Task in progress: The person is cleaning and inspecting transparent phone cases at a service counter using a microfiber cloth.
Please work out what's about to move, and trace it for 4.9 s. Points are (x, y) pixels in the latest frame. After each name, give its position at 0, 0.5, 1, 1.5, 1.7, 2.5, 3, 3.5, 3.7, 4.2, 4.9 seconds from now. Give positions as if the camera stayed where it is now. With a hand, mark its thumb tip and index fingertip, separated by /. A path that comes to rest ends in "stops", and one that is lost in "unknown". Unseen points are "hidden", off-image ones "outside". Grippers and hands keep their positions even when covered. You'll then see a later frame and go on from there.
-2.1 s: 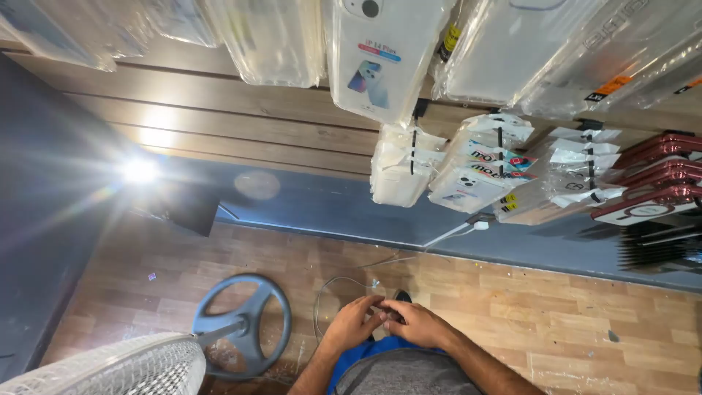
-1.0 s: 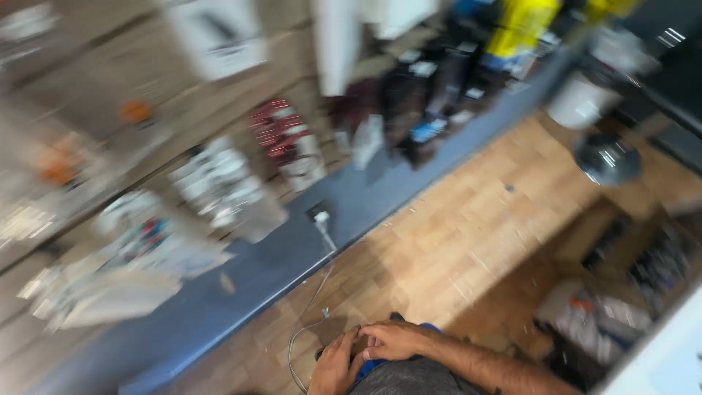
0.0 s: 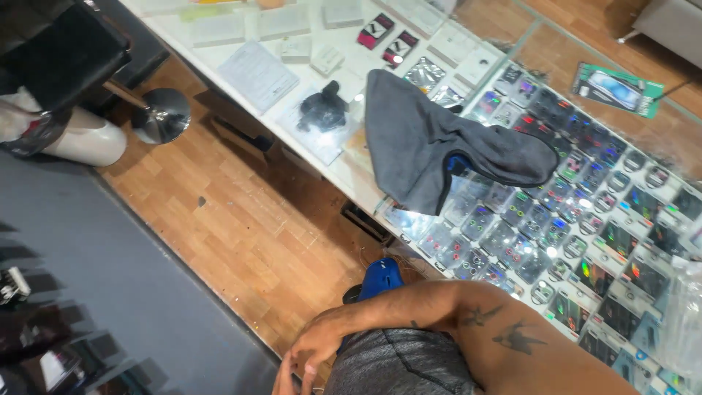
gray and blue microfiber cloth: (439, 143) (439, 143) (481, 171) (531, 227) (529, 226) (529, 226) (529, 226) (529, 226) (529, 226) (534, 217) (511, 182)
green screen protector pack with black hook: (616, 90) (616, 90) (616, 90) (616, 90) (616, 90) (637, 77) (553, 148) (423, 211) (418, 207) (423, 220) (449, 189)
left hand: (310, 362)/(296, 347) (323, 365)/(304, 345) (342, 343)/(323, 320) (362, 372)/(344, 345) (362, 361)/(346, 335) (349, 297)/(334, 277) (378, 209)/(380, 199) (435, 184)/(440, 173) (421, 168)/(423, 181) (431, 163)/(428, 163) (470, 169)/(462, 186)
right hand: (309, 369)/(296, 365) (392, 148)/(400, 117) (439, 174)/(453, 147) (504, 210)/(513, 204) (587, 169)/(591, 165) outside/(700, 73) (610, 106)/(600, 110) (474, 185)/(475, 177) (572, 218)/(578, 217) (566, 248)/(575, 249) (445, 231)/(447, 222)

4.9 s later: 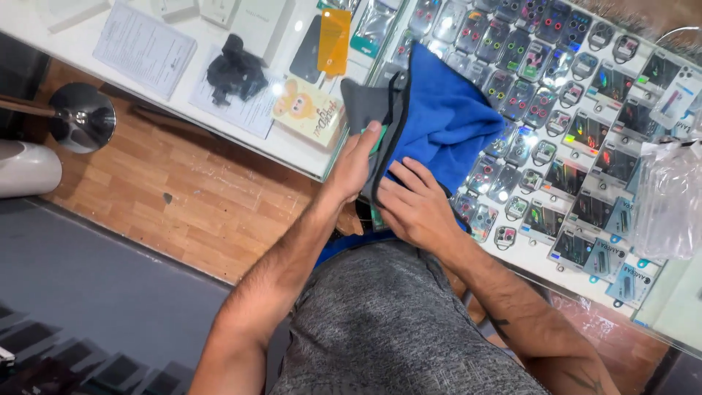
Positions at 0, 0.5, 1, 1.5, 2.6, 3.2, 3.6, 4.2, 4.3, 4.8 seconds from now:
gray and blue microfiber cloth: (428, 126) (423, 128) (409, 139) (382, 162) hidden hidden hidden hidden hidden hidden
green screen protector pack with black hook: (378, 140) (368, 178) (333, 185) (298, 255) (132, 300) outside outside outside outside outside
left hand: (384, 120)/(390, 134) (341, 124)/(353, 131) (287, 147)/(313, 140) (238, 247)/(258, 243) (50, 320)/(72, 290) outside outside outside outside outside
right hand: (373, 201)/(371, 191) (433, 147)/(432, 136) (440, 118)/(467, 128) (314, 264)/(301, 246) (75, 304)/(51, 289) outside outside outside outside outside

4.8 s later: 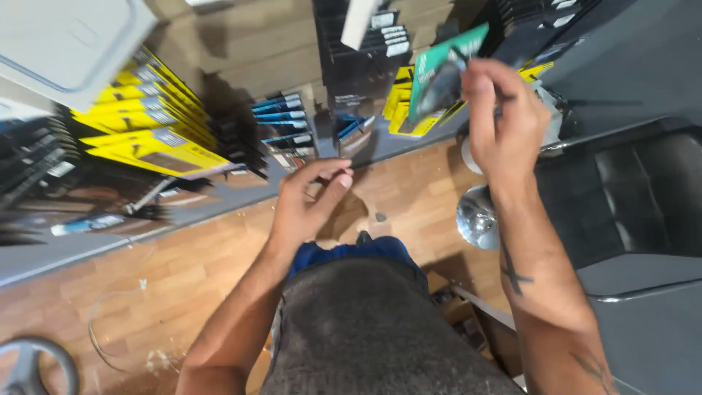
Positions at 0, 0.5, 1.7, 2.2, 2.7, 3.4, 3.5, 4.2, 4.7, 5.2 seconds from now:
green screen protector pack with black hook: (444, 75) (420, 42) (413, 36) (413, 36) (413, 36) (413, 36) (413, 36) (413, 36) (411, 32) (399, 43)
bunch of black screen protector packs: (362, 53) (362, 53) (362, 53) (355, 71) (321, 77) (317, 79) (317, 80) (307, 82) stops
left hand: (348, 180)/(349, 161) (350, 193)/(347, 181) (353, 188)/(354, 178) (324, 200)/(326, 189) (299, 209)/(302, 197) (291, 218)/(294, 205) (292, 217)/(296, 205) (294, 220)/(297, 208) (301, 223)/(305, 210) (296, 222)/(299, 212)
right hand: (484, 77)/(473, 67) (479, 3)/(470, 25) (389, 97)/(402, 101) (373, 66)/(384, 81) (331, 73)/(339, 84) (319, 84)/(331, 98) (319, 83)/(331, 97) (303, 104)/(328, 115) (387, 22)/outside (448, 36)/(437, 21)

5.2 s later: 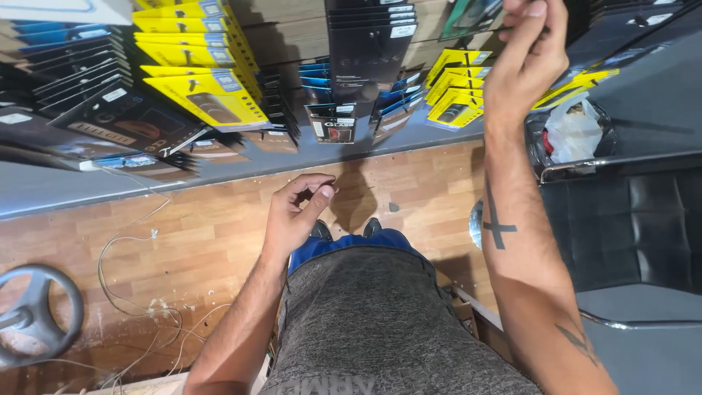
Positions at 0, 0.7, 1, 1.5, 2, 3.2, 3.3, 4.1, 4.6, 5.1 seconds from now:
green screen protector pack with black hook: (474, 15) (463, 16) (456, 16) (462, 11) (478, 2) hidden hidden hidden hidden hidden
left hand: (330, 190)/(333, 180) (336, 187)/(339, 176) (335, 185)/(339, 174) (337, 184)/(341, 174) (329, 187)/(332, 177) (290, 241)/(293, 227) (266, 260)/(272, 241) outside outside outside
right hand: (538, 10)/outside (531, 6)/outside (525, 3)/outside (462, 17)/outside outside (336, 260)/(327, 249) (317, 277)/(311, 265) outside outside outside

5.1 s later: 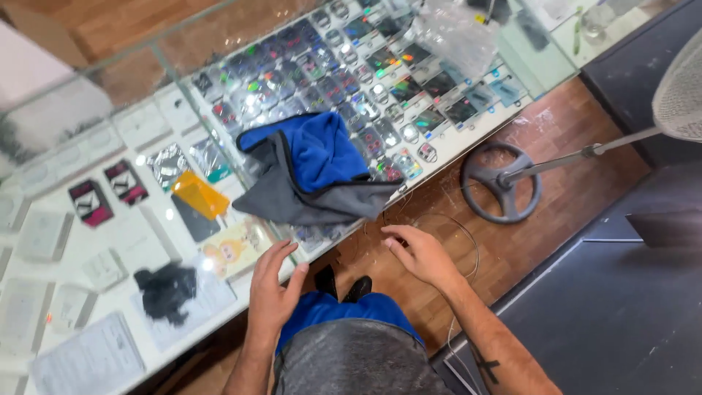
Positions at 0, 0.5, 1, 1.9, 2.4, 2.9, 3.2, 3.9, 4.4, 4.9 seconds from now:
gray and blue microfiber cloth: (309, 170) (309, 170) (309, 170) (297, 130) (267, 103) stops
bundle of bagged clear phone cases on a hook: (458, 35) (458, 35) (450, 43) (425, 130) (319, 202) (165, 280) (173, 274) (184, 265) (163, 263) (192, 242)
bagged clear phone case with yellow label: hidden hidden hidden hidden hidden hidden hidden hidden (139, 251) (156, 247)
left hand: (304, 267)/(299, 248) (339, 228)/(326, 206) (352, 213)/(333, 199) (337, 174)/(322, 150) (255, 217)/(254, 199) (151, 320)/(142, 291) (134, 321)/(143, 293) (183, 302)/(156, 282) (174, 310)/(147, 272) (226, 295)/(169, 246)
right hand: (389, 244)/(384, 232) (466, 102)/(466, 91) (450, 41)/(464, 23) (418, 139)/(430, 90) (305, 214)/(331, 163) (154, 274)/(177, 232) (186, 269)/(205, 232) (199, 260)/(207, 243) (195, 239)/(197, 222) (213, 232)/(215, 214)

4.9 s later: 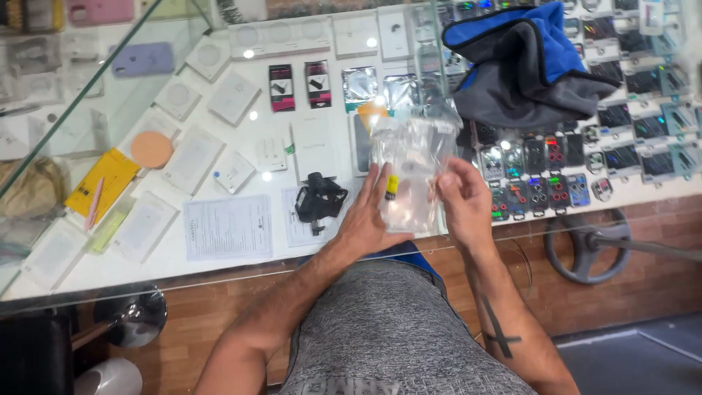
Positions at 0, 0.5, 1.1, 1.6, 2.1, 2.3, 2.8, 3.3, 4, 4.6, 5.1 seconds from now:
bundle of bagged clear phone cases on a hook: (400, 173) (390, 157) (299, 178) (295, 174) (295, 177) (298, 176) (294, 178) (300, 179) (302, 176) (300, 181) (307, 184)
bagged clear phone case with yellow label: (417, 170) (456, 137) (323, 183) (408, 170) (401, 171) (399, 180) stops
bagged clear phone case: hidden hidden hidden hidden hidden hidden (298, 167) (321, 132) (415, 169) (407, 172) (407, 172)
left hand: (416, 237)/(389, 169) (408, 217)/(400, 166) (328, 227)/(303, 180) (293, 188)/(258, 169) (280, 185)/(264, 176) (278, 188)/(272, 179) (274, 195)/(271, 178) (289, 198)/(271, 180) (284, 198)/(269, 182) (278, 187)/(281, 181) (272, 185)/(284, 173)
right hand: (444, 176)/(446, 160) (469, 158)/(472, 143) (352, 178)/(347, 166) (430, 178)/(436, 165) (403, 176)/(403, 173) (334, 193)/(337, 175) (327, 192)/(328, 175) (343, 174)/(346, 157) (427, 202)/(440, 194) (345, 198)/(343, 185) (324, 183)/(333, 165)

